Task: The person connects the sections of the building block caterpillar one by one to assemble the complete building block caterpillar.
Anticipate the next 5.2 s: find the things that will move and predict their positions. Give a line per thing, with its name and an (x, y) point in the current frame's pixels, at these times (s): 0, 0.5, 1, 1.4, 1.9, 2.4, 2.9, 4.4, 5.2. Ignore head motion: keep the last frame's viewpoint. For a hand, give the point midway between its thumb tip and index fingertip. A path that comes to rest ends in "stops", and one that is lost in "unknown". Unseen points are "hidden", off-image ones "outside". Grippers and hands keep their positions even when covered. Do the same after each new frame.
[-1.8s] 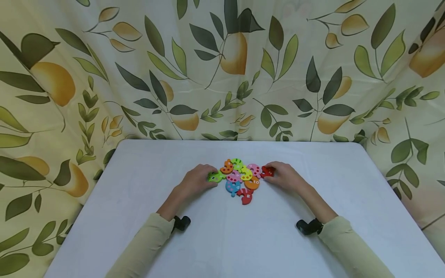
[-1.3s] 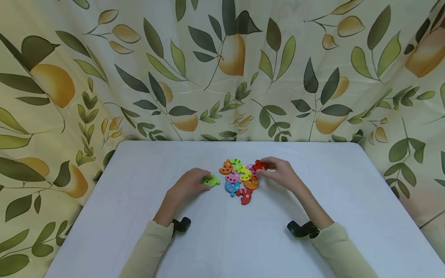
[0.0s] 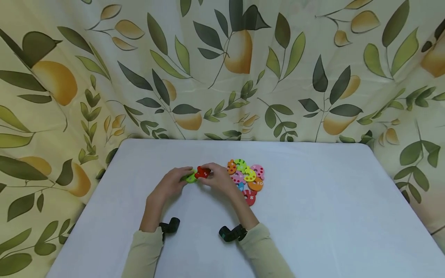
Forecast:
green caterpillar head block: (191, 177) (191, 177) (190, 176) (191, 176) (191, 176) (191, 176) (192, 174) (192, 171) (190, 167)
orange dotted caterpillar block: (232, 168) (232, 168) (232, 168) (232, 168) (232, 168) (232, 168) (232, 168) (222, 171) (219, 173)
right hand: (207, 173) (206, 177) (206, 177) (206, 177) (206, 178) (206, 178) (208, 177) (224, 171) (222, 173)

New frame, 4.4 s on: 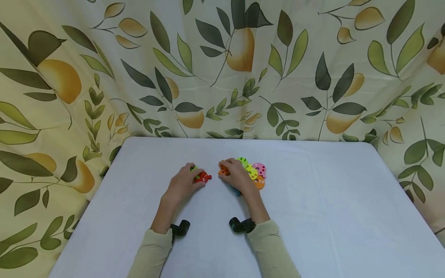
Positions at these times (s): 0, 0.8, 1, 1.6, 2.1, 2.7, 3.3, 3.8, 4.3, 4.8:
red caterpillar block: (203, 178) (200, 176) (199, 175) (197, 174) (198, 176) (197, 175) (197, 176) (196, 177) (196, 178) (192, 178)
orange dotted caterpillar block: (224, 169) (221, 171) (214, 172) (208, 174) (207, 176) (206, 175) (206, 175) (206, 179) (206, 179) (201, 179)
right hand: (226, 169) (224, 172) (218, 172) (213, 173) (212, 174) (211, 175) (211, 175) (211, 179) (212, 180) (227, 170)

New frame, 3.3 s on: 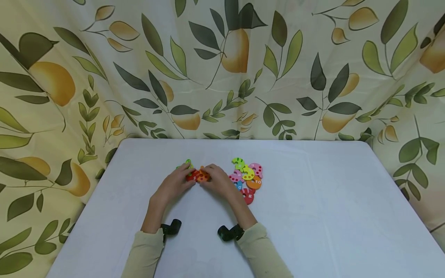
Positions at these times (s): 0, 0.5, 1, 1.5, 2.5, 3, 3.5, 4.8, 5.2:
pink dotted caterpillar block: (236, 177) (236, 177) (236, 177) (235, 177) (233, 177) (235, 178) (230, 175) (223, 174) (222, 173)
right hand: (208, 175) (207, 179) (209, 180) (224, 171) (237, 177) (244, 175) (237, 174) (225, 177) (225, 175)

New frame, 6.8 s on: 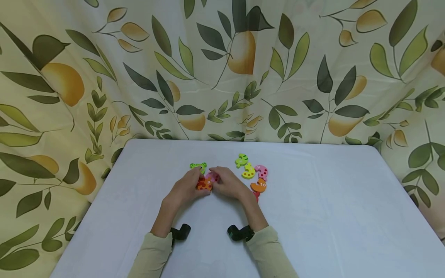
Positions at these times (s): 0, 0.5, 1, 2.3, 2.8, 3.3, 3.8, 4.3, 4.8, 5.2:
green dotted caterpillar block: (241, 161) (241, 161) (241, 162) (241, 161) (240, 161) (240, 161) (239, 163) (236, 166) (231, 162) (221, 168)
right hand: (218, 176) (232, 164) (250, 158) (249, 158) (246, 161) (246, 164) (244, 164) (243, 166) (236, 164) (230, 168)

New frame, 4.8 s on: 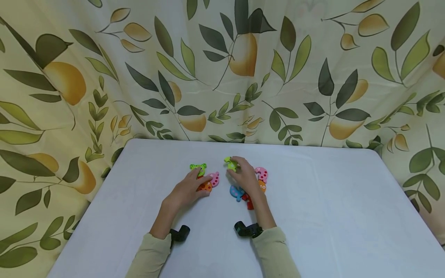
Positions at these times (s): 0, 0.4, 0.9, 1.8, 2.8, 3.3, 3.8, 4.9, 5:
green dotted caterpillar block: (231, 164) (221, 169) (219, 169) (217, 170) (219, 170) stops
right hand: (236, 165) (230, 170) (230, 168) (227, 170) (229, 170) (229, 173) (237, 166) (250, 162) (251, 161)

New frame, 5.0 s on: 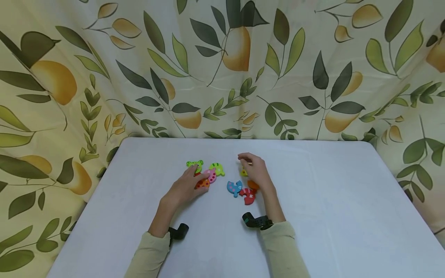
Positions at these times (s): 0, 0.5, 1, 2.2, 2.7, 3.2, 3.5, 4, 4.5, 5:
blue caterpillar block: (234, 188) (234, 188) (234, 188) (235, 188) (231, 185) (230, 178) (229, 173) (226, 174) stops
right hand: (247, 157) (260, 153) (269, 155) (246, 183) (235, 186) (235, 177) (233, 174) (230, 174) stops

